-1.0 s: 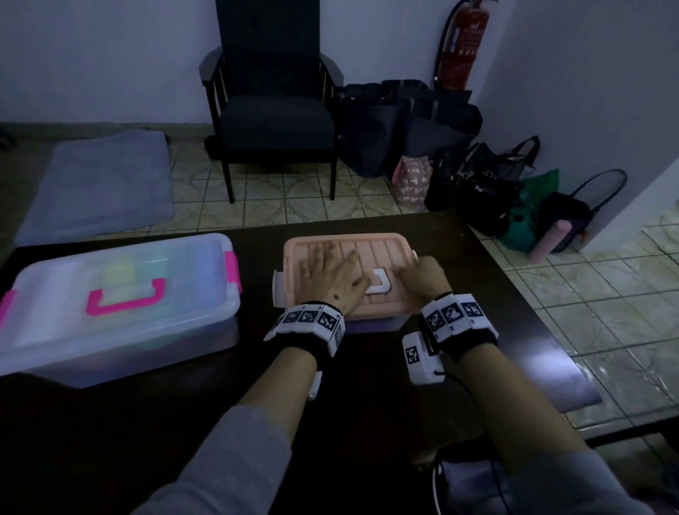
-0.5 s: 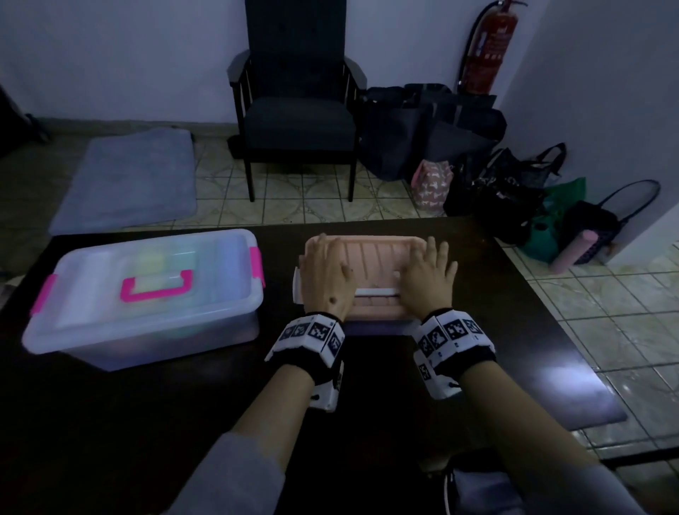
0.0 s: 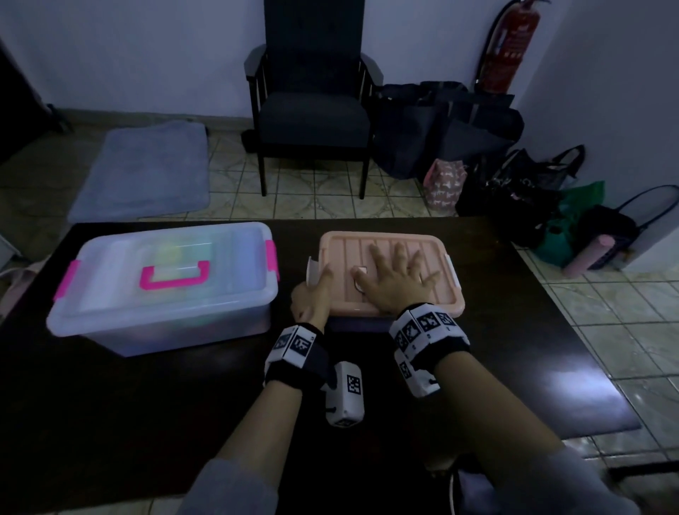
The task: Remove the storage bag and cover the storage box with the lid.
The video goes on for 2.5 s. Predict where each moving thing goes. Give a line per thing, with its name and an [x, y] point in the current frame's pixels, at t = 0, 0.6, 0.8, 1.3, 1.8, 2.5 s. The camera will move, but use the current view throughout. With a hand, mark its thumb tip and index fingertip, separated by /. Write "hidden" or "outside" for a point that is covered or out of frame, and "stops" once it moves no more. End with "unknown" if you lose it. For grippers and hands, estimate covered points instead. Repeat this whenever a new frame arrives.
small storage box with peach lid: [388, 278] [389, 279] [390, 278] [377, 270] [368, 242] [369, 228]
clear storage box with pink handle and latches: [170, 285] [170, 285] [170, 285] [175, 278] [219, 235] [223, 222]
left hand: [330, 267]/[322, 283] [322, 269]/[314, 268] [313, 240]/[300, 223] [231, 249]/[207, 234] [262, 210]/[245, 198] [262, 195]/[239, 181]
right hand: [354, 268]/[374, 243] [354, 267]/[374, 243] [355, 267]/[374, 243] [342, 259]/[362, 235] [337, 231]/[354, 212] [342, 216]/[357, 195]

